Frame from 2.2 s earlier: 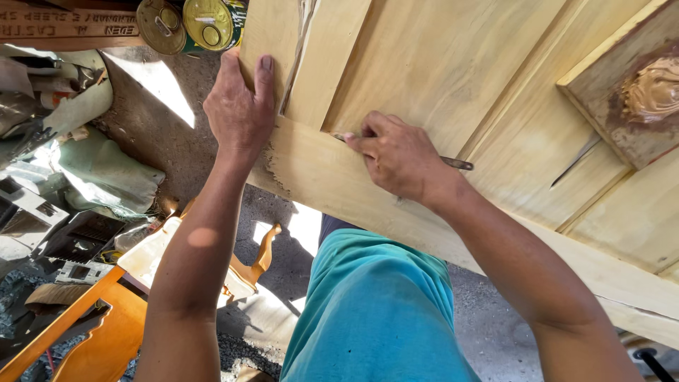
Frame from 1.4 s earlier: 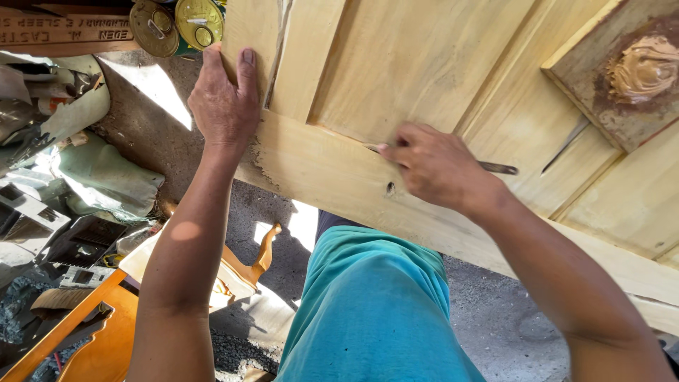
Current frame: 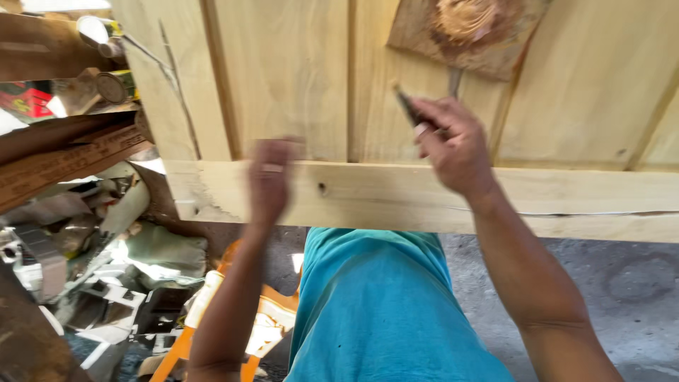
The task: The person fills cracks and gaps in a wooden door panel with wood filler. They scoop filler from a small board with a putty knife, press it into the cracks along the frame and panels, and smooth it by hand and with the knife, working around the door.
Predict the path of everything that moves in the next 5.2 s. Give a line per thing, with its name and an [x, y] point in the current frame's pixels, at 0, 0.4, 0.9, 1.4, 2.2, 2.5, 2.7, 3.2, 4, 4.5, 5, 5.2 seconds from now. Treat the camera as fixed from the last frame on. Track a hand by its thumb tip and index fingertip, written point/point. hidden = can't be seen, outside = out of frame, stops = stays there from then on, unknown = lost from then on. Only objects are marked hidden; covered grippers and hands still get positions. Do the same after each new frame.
thin metal putty knife: [422, 125] [275, 128] [274, 152] [261, 148] [283, 154] [279, 148] [272, 154] [277, 149] [281, 152] [290, 154] [246, 148] [284, 150]
left hand: [281, 153]/[285, 147] [288, 135]/[296, 120] [298, 166]/[317, 162] [299, 164]/[319, 163] [307, 167]/[330, 158] [294, 168]/[325, 156] [293, 167]/[325, 153] [298, 165]/[325, 161] [306, 171]/[330, 163] [309, 174]/[336, 162] [279, 165]/[304, 160] [299, 164]/[323, 159]
right hand: [418, 125]/[413, 96] [378, 163]/[409, 135] [410, 183]/[441, 171] stops

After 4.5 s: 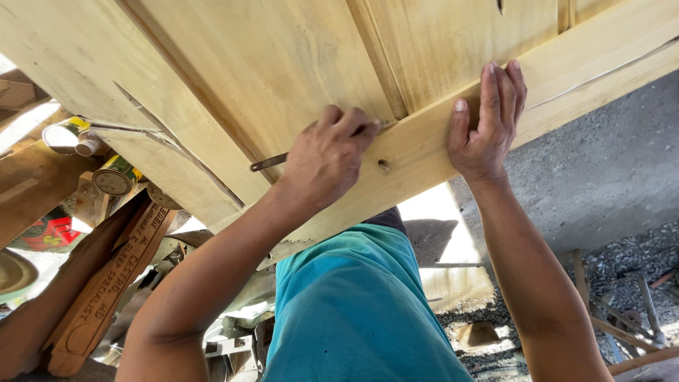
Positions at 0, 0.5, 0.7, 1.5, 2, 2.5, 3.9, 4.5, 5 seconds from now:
thin metal putty knife: [321, 145] [275, 166] [313, 145] [460, 86] [473, 66] [436, 71] outside outside [503, 6]
left hand: [352, 154]/[374, 126] [317, 163]/[340, 143] [337, 150]/[358, 130] [238, 220]/[198, 229] [234, 214]/[193, 235] [232, 214]/[195, 234] [226, 226]/[190, 240] [326, 171]/[291, 191] [322, 158]/[290, 171]
right hand: [462, 101]/[489, 65] [463, 101]/[487, 66] [464, 101]/[488, 66] [427, 109]/[404, 110] [429, 100]/[407, 110] [406, 105]/[390, 116] outside [517, 33]/[492, 51] [494, 38]/[466, 62]

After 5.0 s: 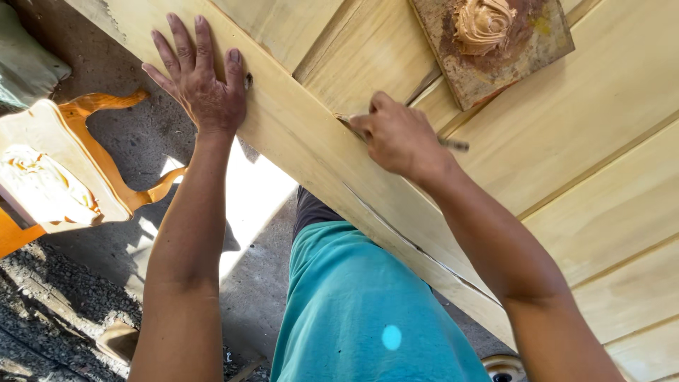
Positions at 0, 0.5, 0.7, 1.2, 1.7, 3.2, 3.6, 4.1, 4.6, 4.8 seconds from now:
thin metal putty knife: [401, 133] [428, 134] [411, 134] [393, 132] [387, 125] [389, 120] [378, 110] [382, 117] [375, 120] [426, 167]
right hand: [380, 138]/[360, 131] [373, 130]/[355, 122] [371, 130]/[349, 122] [359, 130]/[346, 116] [358, 120]/[340, 102] [344, 110]/[328, 104] [341, 99]/[326, 87] [338, 105]/[329, 105] [344, 114]/[331, 108] [396, 156]/[375, 148]

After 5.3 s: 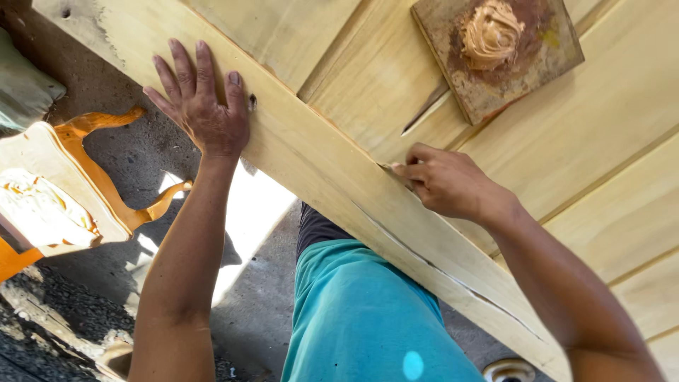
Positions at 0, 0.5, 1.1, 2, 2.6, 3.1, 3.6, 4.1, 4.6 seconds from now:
thin metal putty knife: [440, 185] [442, 189] [414, 165] [367, 130] [508, 156] [496, 121] [450, 198] [443, 185] [430, 181]
left hand: [231, 72]/[201, 43] [233, 76]/[204, 45] [233, 78]/[203, 47] [231, 74]/[202, 42] [227, 71]/[197, 39] [223, 68]/[191, 38] [217, 68]/[188, 37] stops
right hand: [395, 166]/[381, 160] [395, 171]/[387, 169] [380, 153]/[365, 142] [342, 125]/[327, 114] [474, 132]/[472, 114] [473, 104]/[469, 88] [420, 192]/[403, 184] [411, 182]/[393, 174] [405, 178]/[386, 166]

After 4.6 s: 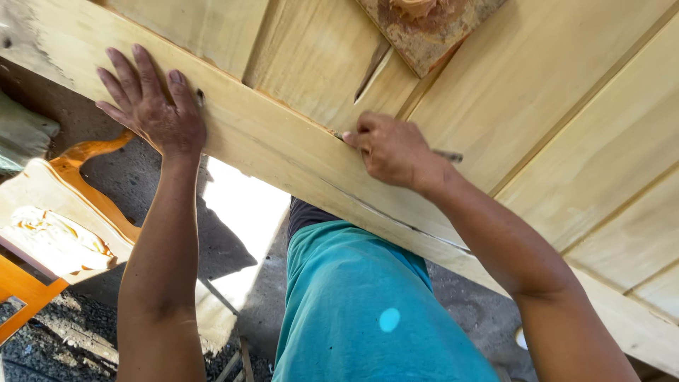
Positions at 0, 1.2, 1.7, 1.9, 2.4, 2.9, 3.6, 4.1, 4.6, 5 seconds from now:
thin metal putty knife: [398, 146] [306, 113] [314, 110] [295, 94] [303, 112] [251, 76] [310, 125] [243, 95] [382, 179] [380, 155]
left hand: [170, 69]/[137, 44] [317, 136]/[342, 144] [320, 133]/[343, 143] [319, 131]/[342, 142] [324, 141]/[345, 147] [281, 112]/[304, 124] [323, 148]/[348, 151] [263, 113]/[289, 110] [200, 95]/[201, 69] [194, 92]/[174, 54]
right hand: [373, 147]/[352, 139] [402, 189]/[433, 191] [404, 189]/[435, 193] [404, 191]/[436, 195] [405, 193]/[437, 197] [406, 193]/[437, 197] [408, 197]/[438, 199] [366, 191]/[381, 182] [361, 168]/[359, 146] [352, 153]/[336, 144]

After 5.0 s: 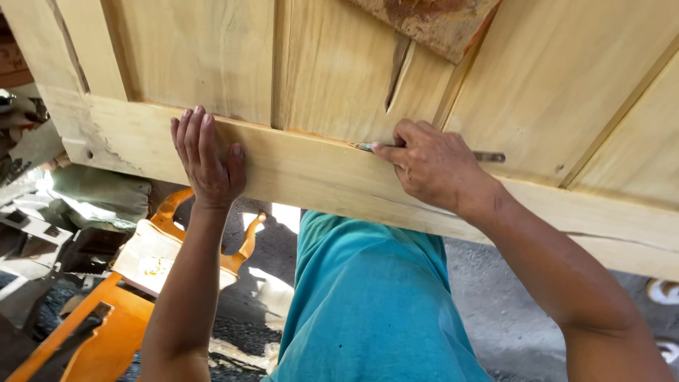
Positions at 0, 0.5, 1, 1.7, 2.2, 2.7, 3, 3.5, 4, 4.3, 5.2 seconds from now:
thin metal putty knife: [430, 152] [458, 155] [512, 91] [506, 39] [583, 175] [633, 148] [611, 152] [562, 155] [572, 132] [544, 137] [532, 147]
left hand: [234, 143]/[208, 116] [231, 138]/[210, 110] [230, 134]/[206, 103] [231, 132]/[208, 104] [332, 178]/[302, 163] [475, 176]/[473, 171] [565, 245]/[576, 242] [352, 157]/[324, 149] [353, 153]/[328, 143] [357, 148]/[342, 133] [362, 150]/[346, 136]
right hand: [399, 158]/[379, 152] [422, 160]/[404, 156] [481, 74]/[475, 51] [462, 27]/[449, 6] [544, 170]/[526, 159] [605, 149]/[592, 135] [587, 151]/[572, 139] [519, 167]/[499, 161] [527, 159]/[504, 161] [512, 157]/[490, 156] [491, 160]/[472, 161]

